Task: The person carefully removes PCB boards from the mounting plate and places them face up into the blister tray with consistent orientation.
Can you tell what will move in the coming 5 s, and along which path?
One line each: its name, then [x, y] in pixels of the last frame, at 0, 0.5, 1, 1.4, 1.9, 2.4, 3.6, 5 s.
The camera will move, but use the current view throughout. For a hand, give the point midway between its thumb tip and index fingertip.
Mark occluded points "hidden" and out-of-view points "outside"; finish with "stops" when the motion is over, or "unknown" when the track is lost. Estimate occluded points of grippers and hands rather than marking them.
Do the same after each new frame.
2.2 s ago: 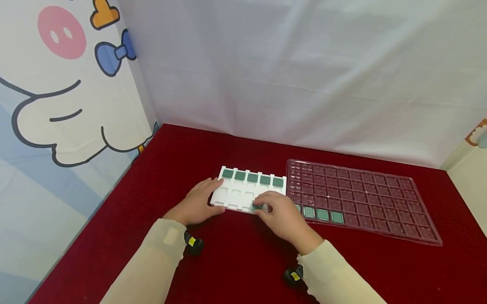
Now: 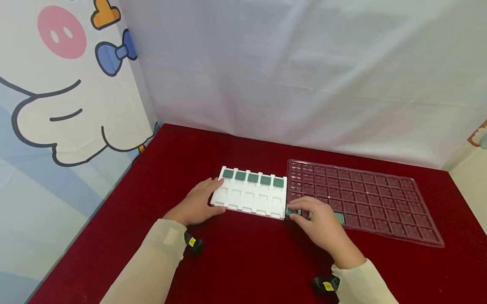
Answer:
small green square PCB: [292, 211] [299, 211] [306, 214] [312, 217] [318, 217] [326, 219] [343, 221] [352, 219]
right hand: [284, 208] [289, 208] [296, 210] [300, 212] [306, 213] [314, 215] [330, 217] [341, 216]

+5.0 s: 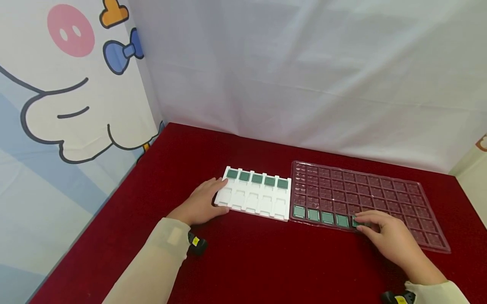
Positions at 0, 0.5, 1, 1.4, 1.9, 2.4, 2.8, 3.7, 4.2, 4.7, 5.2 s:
right hand: [346, 219] [346, 219] [346, 219] [346, 219] [345, 217] [340, 210] [328, 202] [305, 188] [290, 186] [283, 182] [277, 181]

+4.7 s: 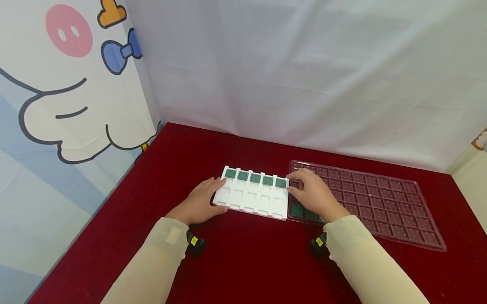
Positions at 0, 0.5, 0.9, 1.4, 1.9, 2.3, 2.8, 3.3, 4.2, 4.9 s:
small green square PCB: [281, 183] [281, 183] [280, 183] [280, 183] [281, 183] [282, 183] [284, 185] [286, 188] [287, 193] [290, 194]
right hand: [281, 182] [275, 181] [273, 182] [273, 182] [273, 182] [274, 182] [277, 184] [278, 187] [279, 192] [281, 193]

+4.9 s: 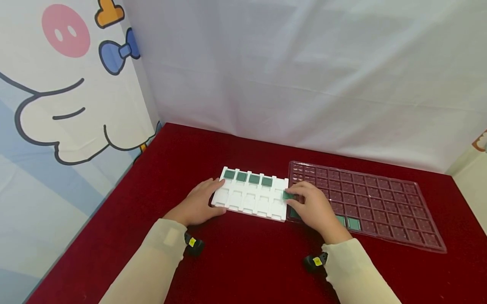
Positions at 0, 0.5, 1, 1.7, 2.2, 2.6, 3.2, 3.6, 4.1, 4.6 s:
small green square PCB: [289, 195] [293, 197] [298, 200] [299, 200] [297, 199] [297, 199] [297, 199] [297, 199] hidden hidden
right hand: [280, 194] [284, 194] [289, 197] [291, 197] [290, 195] [291, 195] [288, 195] [282, 190] [271, 185] [264, 182]

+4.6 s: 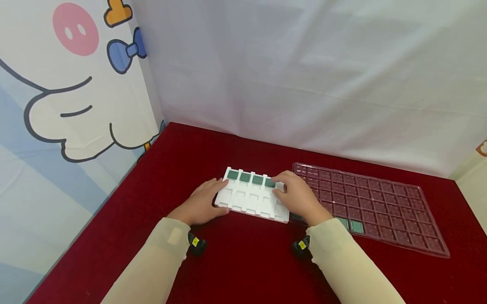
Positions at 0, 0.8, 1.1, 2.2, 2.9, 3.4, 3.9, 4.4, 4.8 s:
small green square PCB: [270, 182] [271, 182] [271, 182] [272, 182] [279, 186] [282, 193] [289, 196] [297, 198] [305, 201]
right hand: [267, 183] [263, 182] [263, 181] [265, 182] [272, 186] [275, 192] [281, 195] [288, 195] [295, 198]

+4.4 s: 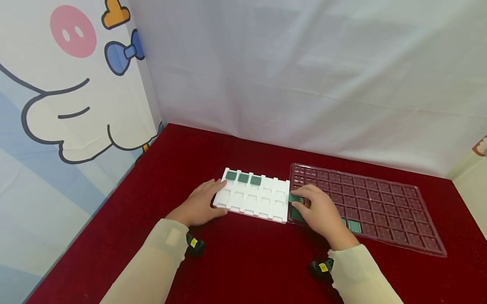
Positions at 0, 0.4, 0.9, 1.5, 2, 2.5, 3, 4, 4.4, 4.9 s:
small green square PCB: [295, 198] [303, 201] [310, 201] [318, 203] [315, 204] stops
right hand: [286, 196] [293, 198] [301, 199] [308, 200] [305, 201] stops

